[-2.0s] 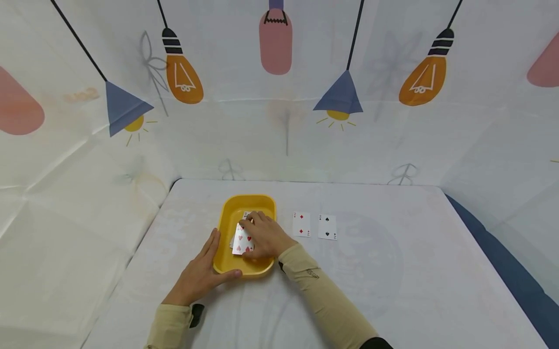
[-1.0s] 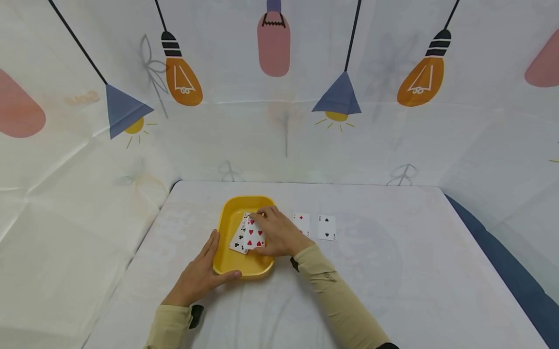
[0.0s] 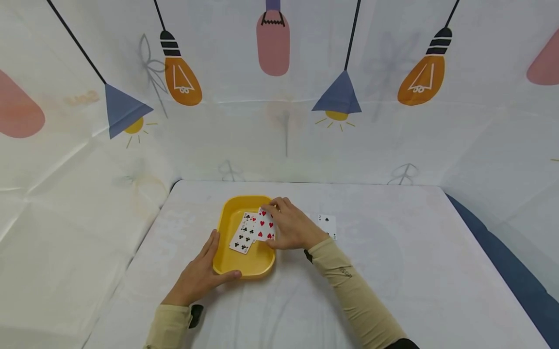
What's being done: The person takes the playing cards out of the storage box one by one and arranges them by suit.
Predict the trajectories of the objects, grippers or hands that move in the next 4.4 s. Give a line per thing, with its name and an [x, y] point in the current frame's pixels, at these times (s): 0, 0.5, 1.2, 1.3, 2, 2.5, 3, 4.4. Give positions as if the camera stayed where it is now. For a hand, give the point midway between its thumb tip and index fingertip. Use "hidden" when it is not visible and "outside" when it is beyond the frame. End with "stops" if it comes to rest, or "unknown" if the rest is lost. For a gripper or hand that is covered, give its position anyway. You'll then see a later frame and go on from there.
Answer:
six of hearts playing card: [266, 225] [276, 222] [297, 217] [302, 216] [326, 216] [342, 220] [347, 226] [351, 230]
right hand: [263, 227] [274, 223] [296, 219] [301, 218] [327, 217] [342, 223] [350, 228] [354, 232]

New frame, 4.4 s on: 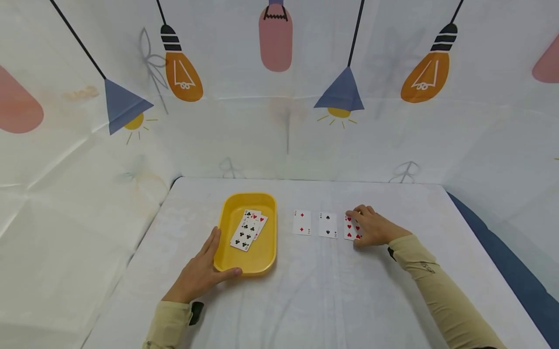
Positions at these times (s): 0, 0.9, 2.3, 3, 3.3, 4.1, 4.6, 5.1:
right hand: [355, 230] [348, 223] [323, 215] [301, 216] [290, 218] [279, 220] [275, 220] [264, 222]

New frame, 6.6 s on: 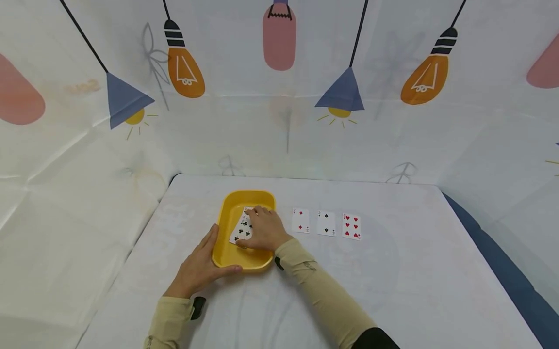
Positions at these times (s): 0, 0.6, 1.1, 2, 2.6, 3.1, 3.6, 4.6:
black clubs playing card: [243, 230] [243, 229] [243, 229] [242, 226] [241, 227] [246, 220] [255, 216] [284, 211]
right hand: [240, 229] [242, 233] [242, 232] [239, 229] [239, 230] [243, 223] [252, 217] [283, 213]

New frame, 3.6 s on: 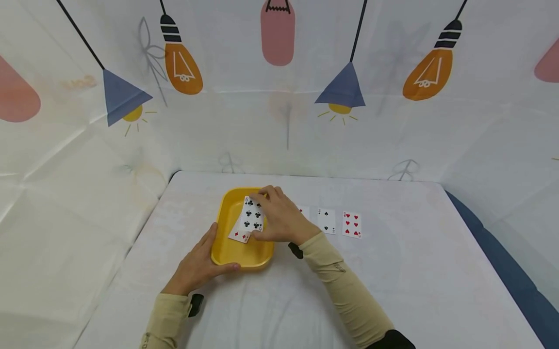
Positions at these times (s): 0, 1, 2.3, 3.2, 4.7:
black clubs playing card: [253, 214] [282, 210] [328, 215] [355, 218] [379, 228]
right hand: [250, 216] [282, 211] [328, 217] [359, 219] [381, 231]

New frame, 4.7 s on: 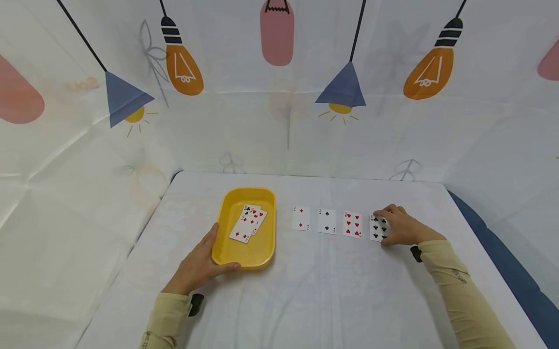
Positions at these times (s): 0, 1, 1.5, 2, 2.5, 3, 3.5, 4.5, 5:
right hand: [382, 231] [380, 231] [379, 230] [370, 219] [354, 209] [339, 207] [319, 207] [280, 209] [262, 212]

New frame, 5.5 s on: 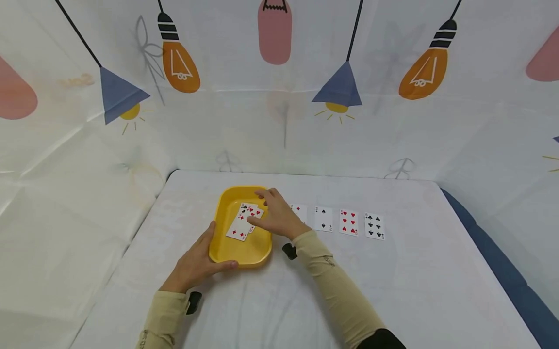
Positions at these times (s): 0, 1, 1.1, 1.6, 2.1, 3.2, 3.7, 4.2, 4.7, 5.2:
four of diamonds playing card: [241, 224] [241, 224] [241, 224] [241, 224] [240, 225] [239, 220] [238, 218] [240, 219] [247, 220] [257, 221]
right hand: [250, 208] [237, 220] [237, 220] [238, 225] [239, 226] [237, 223] [237, 219] [238, 221] [243, 221] [255, 221]

